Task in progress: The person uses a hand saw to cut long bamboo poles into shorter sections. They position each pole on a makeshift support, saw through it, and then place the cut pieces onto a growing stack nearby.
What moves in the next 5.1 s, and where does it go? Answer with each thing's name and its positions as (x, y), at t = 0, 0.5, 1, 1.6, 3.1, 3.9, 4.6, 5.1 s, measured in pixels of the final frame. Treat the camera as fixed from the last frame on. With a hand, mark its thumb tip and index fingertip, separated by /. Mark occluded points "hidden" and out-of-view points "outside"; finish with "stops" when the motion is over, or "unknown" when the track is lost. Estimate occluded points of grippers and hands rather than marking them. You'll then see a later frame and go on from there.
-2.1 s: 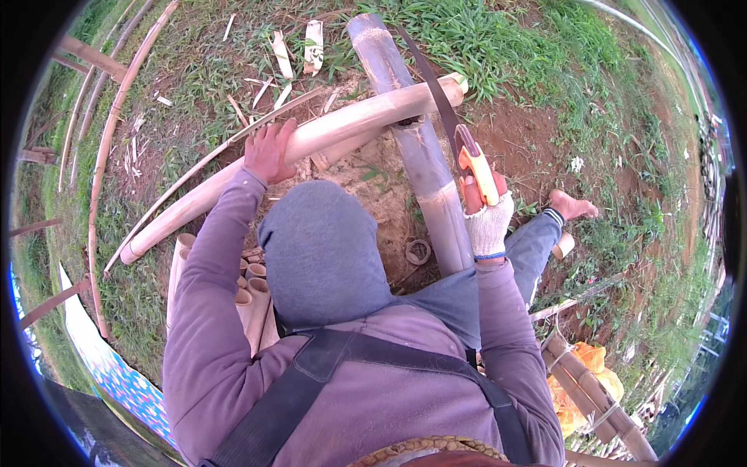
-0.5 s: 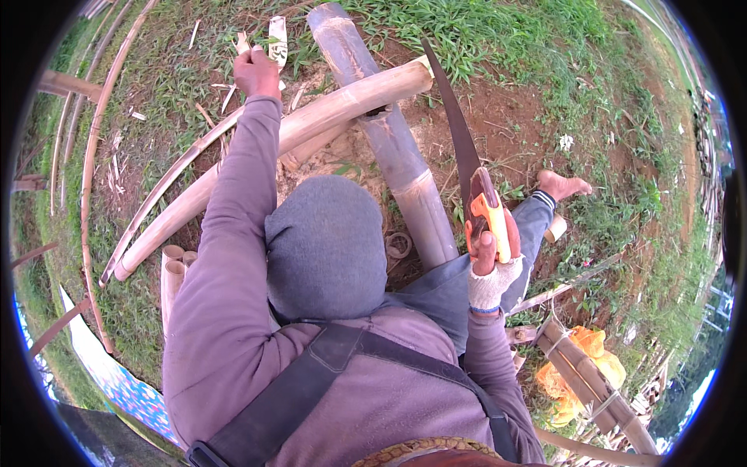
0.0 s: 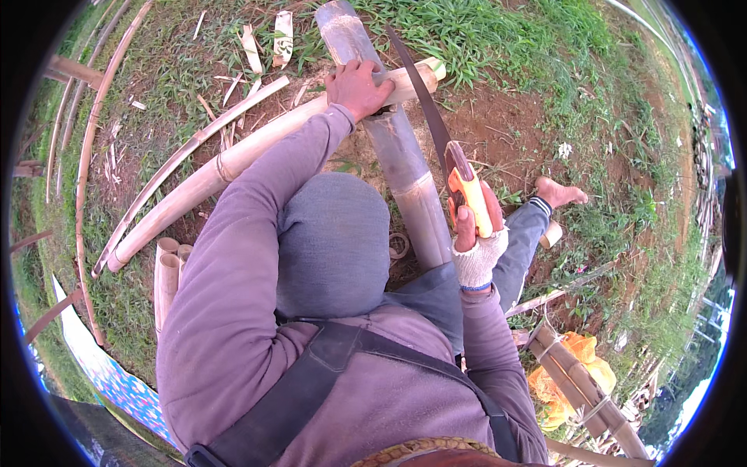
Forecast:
hand saw with orange handle: (446, 146) (441, 146) (450, 174) (451, 188) (446, 177) (432, 117) (420, 96) (417, 88)
long pale bamboo pole: (263, 140) (259, 142) (256, 148) (257, 148) (247, 150) stops
left hand: (393, 83)/(377, 69) (396, 81)/(374, 72) (396, 82)/(372, 74) (398, 81)/(375, 74) (321, 130)/(315, 102) stops
right hand: (464, 207)/(484, 184) (458, 207)/(474, 183) (470, 235)/(487, 210) (464, 252)/(479, 225) (460, 243)/(464, 246) (452, 169)/(458, 177) (439, 146)/(447, 155) (439, 131)/(449, 143)

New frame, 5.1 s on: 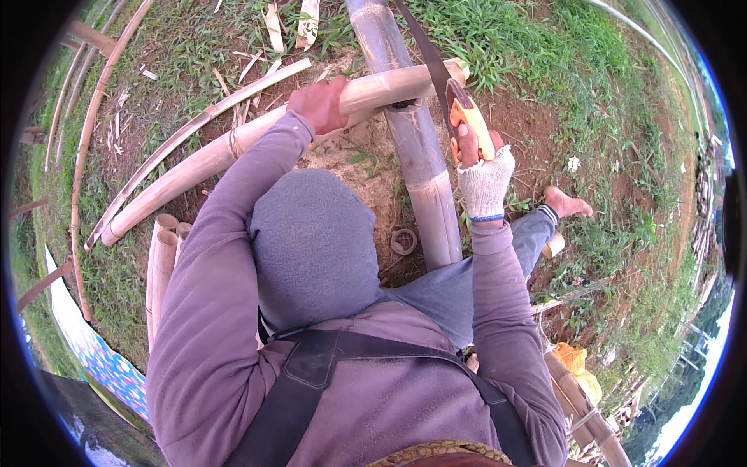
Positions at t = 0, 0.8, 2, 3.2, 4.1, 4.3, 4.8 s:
hand saw with orange handle: (445, 84) (471, 203) (449, 78) (448, 71) (452, 104) (462, 140) (461, 138)
right hand: (462, 129)/(470, 143) (482, 267)/(480, 271) (464, 119)/(478, 109) (461, 127)/(472, 111) (467, 166)/(477, 149) (472, 196)/(488, 176) (473, 190)/(486, 172)

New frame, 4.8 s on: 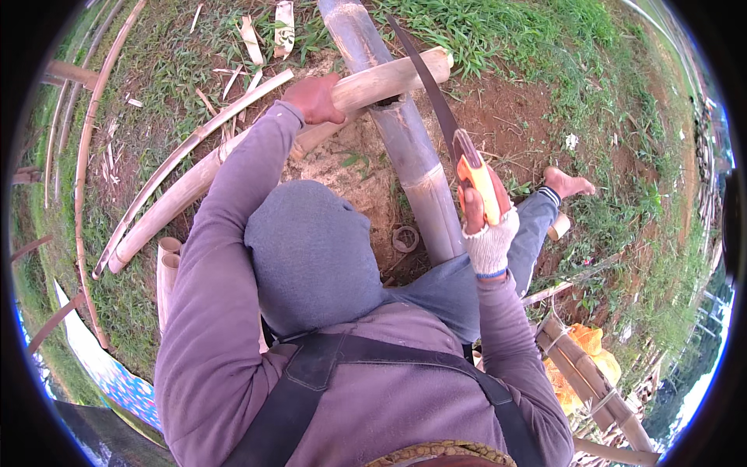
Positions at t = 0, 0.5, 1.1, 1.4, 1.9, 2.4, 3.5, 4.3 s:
hand saw with orange handle: (453, 132) (444, 102) (461, 162) (435, 70) (435, 81) (438, 92) (453, 137) (450, 106)
long pale bamboo pole: (240, 142) (240, 142) (238, 147) (244, 138) (241, 141) (238, 144) (247, 137) (258, 134)
left hand: (338, 119)/(333, 87) (339, 121)/(335, 89) (337, 119)/(333, 90) (342, 118)/(340, 86) (344, 119)/(340, 88) (344, 122)/(339, 90) (348, 117)/(344, 77) (356, 113)/(347, 82)
right hand: (469, 185)/(481, 164) (461, 158)/(474, 138) (474, 208)/(486, 185) (449, 124)/(461, 106) (456, 139)/(470, 120) (458, 152)/(474, 132) (463, 194)/(478, 174) (468, 153)/(481, 133)

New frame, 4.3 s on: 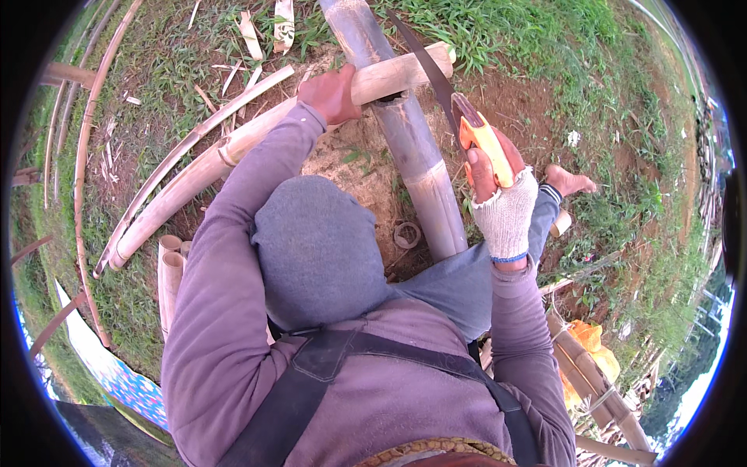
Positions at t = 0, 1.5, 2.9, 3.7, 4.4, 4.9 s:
hand saw with orange handle: (453, 103) (474, 179) (463, 135) (437, 58) (435, 67) (434, 69)
long pale bamboo pole: (257, 132) (247, 135) (315, 111) (246, 134) stops
right hand: (471, 151)/(483, 130) (487, 227)/(494, 200) (472, 191)/(488, 166) (451, 101)/(464, 96) (455, 126)/(466, 128) (452, 127)/(464, 126)

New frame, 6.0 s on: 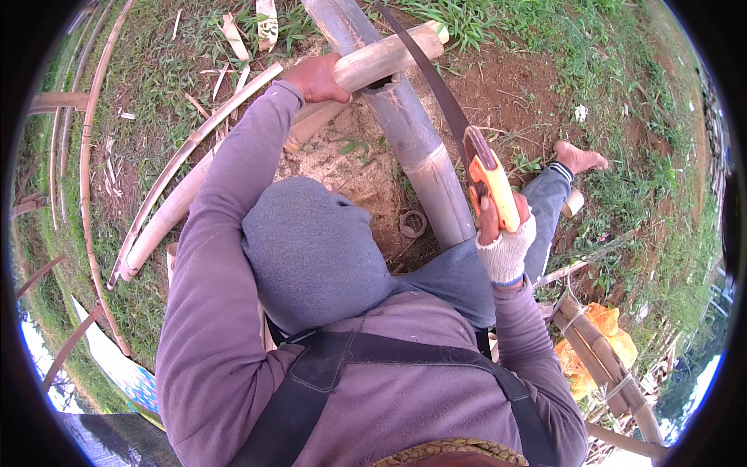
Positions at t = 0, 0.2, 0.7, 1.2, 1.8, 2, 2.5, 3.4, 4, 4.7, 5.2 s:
hand saw with orange handle: (463, 132) (448, 98) (437, 75) (433, 66) (418, 49) (459, 147) (420, 67) (427, 71) (440, 70) (477, 138) (521, 129)
long pale bamboo pole: (298, 117) (303, 120) (305, 118) (308, 116) (304, 110) (299, 117) (301, 115) (301, 114) (265, 127) (255, 129) (256, 126)
right hand: (478, 190)/(486, 184) (467, 164)/(478, 157) (460, 141)/(470, 136) (455, 132)/(468, 132) (445, 106)/(458, 106) (471, 200)/(480, 193) (446, 119)/(460, 116) (453, 126)/(472, 112) (461, 116)/(472, 90) (506, 189)/(517, 160) (551, 209)/(555, 186)

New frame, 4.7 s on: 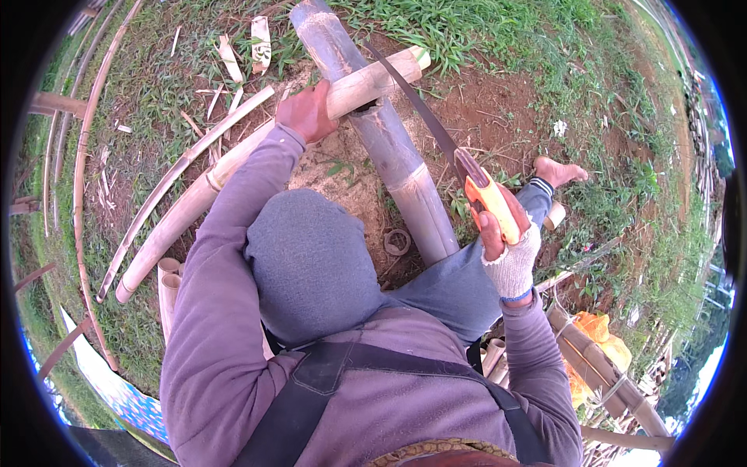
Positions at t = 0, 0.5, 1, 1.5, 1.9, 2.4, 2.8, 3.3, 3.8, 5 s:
hand saw with orange handle: (455, 155) (498, 145) (451, 126) (436, 128) (413, 106) (463, 147) (459, 140) stops
long pale bamboo pole: (245, 151) (246, 147) (247, 150) (240, 153) (235, 152) (295, 136) (334, 107) (318, 106) (325, 73) (256, 143)
short bamboo tube section: hidden hidden hidden hidden (399, 13) (399, 13) (399, 13) (430, 49) (530, 377) hidden
left hand: (334, 120)/(325, 90) (333, 120)/(322, 82) (333, 117)/(320, 79) (335, 124)/(324, 92) (333, 120)/(324, 88) (332, 123)/(320, 88) (329, 131)/(320, 89) (315, 128)/(312, 86) (313, 98)/(314, 61) (241, 178)/(227, 137)
right hand: (480, 198)/(490, 171) (527, 215)/(531, 193) (478, 182)/(484, 161) (457, 179)/(469, 153) (440, 159)/(450, 136) (450, 193)/(468, 177) (398, 54)/(401, 39) (423, 71)/(426, 64) (532, 372)/(536, 363) (408, 139)/(426, 109)

